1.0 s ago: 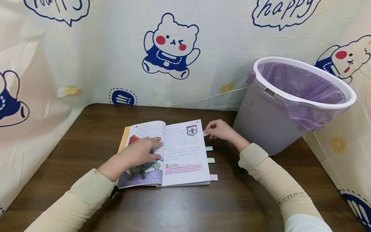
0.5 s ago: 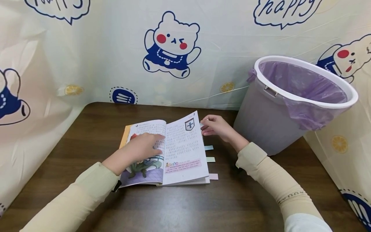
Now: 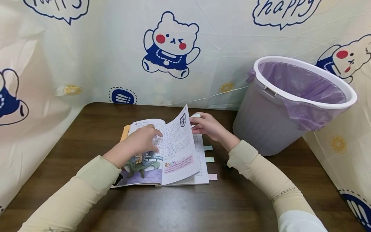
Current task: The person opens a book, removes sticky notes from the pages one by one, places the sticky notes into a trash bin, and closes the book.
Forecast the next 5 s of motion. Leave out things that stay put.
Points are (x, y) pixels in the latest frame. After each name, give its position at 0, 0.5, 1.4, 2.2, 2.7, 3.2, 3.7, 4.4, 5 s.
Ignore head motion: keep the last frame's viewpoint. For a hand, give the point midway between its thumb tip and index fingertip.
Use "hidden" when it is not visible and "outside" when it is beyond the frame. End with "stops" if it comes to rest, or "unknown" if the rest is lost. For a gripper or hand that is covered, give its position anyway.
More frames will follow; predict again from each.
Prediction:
light blue sticky strip: (195, 117) (182, 113) (186, 115) (202, 129) (202, 135) stops
left hand: (154, 145) (163, 130) (160, 133) (140, 134) (140, 137) (144, 144) (150, 146) (163, 162) (163, 165)
right hand: (183, 121) (169, 118) (175, 119) (195, 131) (197, 137) (196, 139) (197, 138) (197, 138) (201, 138)

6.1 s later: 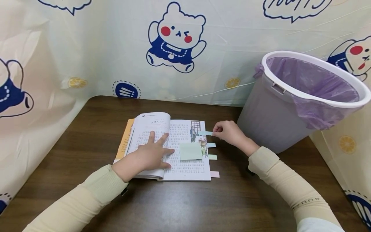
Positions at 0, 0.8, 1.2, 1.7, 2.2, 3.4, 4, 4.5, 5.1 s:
light blue sticky strip: (206, 133) (206, 129) (210, 121) (216, 109) (227, 92) (298, 68) (302, 73) hidden hidden
right hand: (208, 135) (207, 131) (213, 123) (220, 111) (233, 93) (307, 73) (311, 79) (310, 81) (309, 70)

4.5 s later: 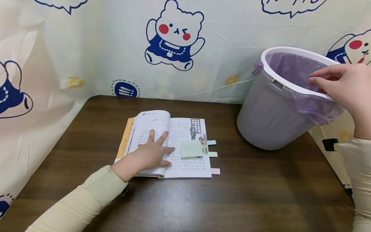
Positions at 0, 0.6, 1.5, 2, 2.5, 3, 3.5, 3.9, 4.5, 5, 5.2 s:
green square sticky note: (191, 149) (191, 149) (191, 149) (191, 149) (190, 149) (190, 147) (191, 145) (191, 144) (194, 142) (198, 136) (202, 134)
right hand: (309, 77) (308, 65) (236, 107) (199, 143) (190, 157) (193, 155) (196, 151) (197, 150) (199, 147) (204, 143) (208, 140)

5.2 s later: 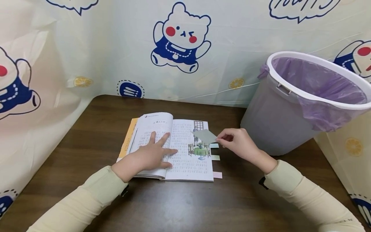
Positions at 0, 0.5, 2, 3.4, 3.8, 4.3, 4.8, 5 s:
green square sticky note: (205, 137) (207, 129) (250, 95) (321, 65) (325, 65) (320, 71) hidden hidden
right hand: (212, 142) (214, 135) (264, 104) (332, 75) (333, 76) (330, 81) (318, 88) (316, 88)

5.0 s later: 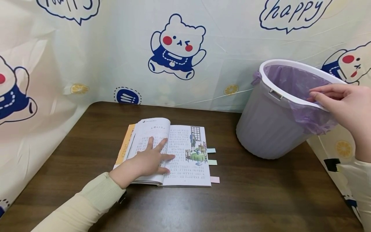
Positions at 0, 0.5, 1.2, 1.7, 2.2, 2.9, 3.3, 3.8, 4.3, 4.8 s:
light blue sticky strip: (211, 150) (211, 150) (211, 150) (211, 150) (211, 150) (211, 150) (209, 149) (210, 149) (210, 146) (208, 139)
right hand: (305, 92) (307, 89) (289, 92) (254, 102) (224, 116) (209, 145) (207, 149) (206, 149) (206, 145) (202, 138)

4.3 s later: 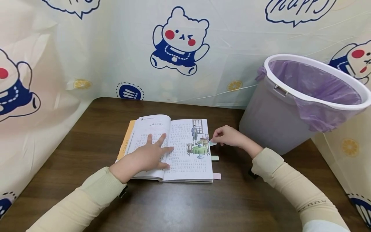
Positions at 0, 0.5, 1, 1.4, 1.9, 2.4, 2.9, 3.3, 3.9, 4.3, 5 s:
light blue sticky strip: (213, 142) (210, 136) (208, 132) (201, 129) (199, 130) (198, 131) (203, 138) (205, 142) (201, 144) (199, 145) (196, 146)
left hand: (166, 159) (162, 150) (161, 143) (171, 140) (182, 139) (177, 135) (169, 134) (156, 131) (136, 133) (133, 139) (151, 148)
right hand: (208, 142) (204, 135) (200, 131) (191, 125) (182, 123) (188, 125) (198, 133) (202, 139) (192, 147) (189, 149) (187, 150)

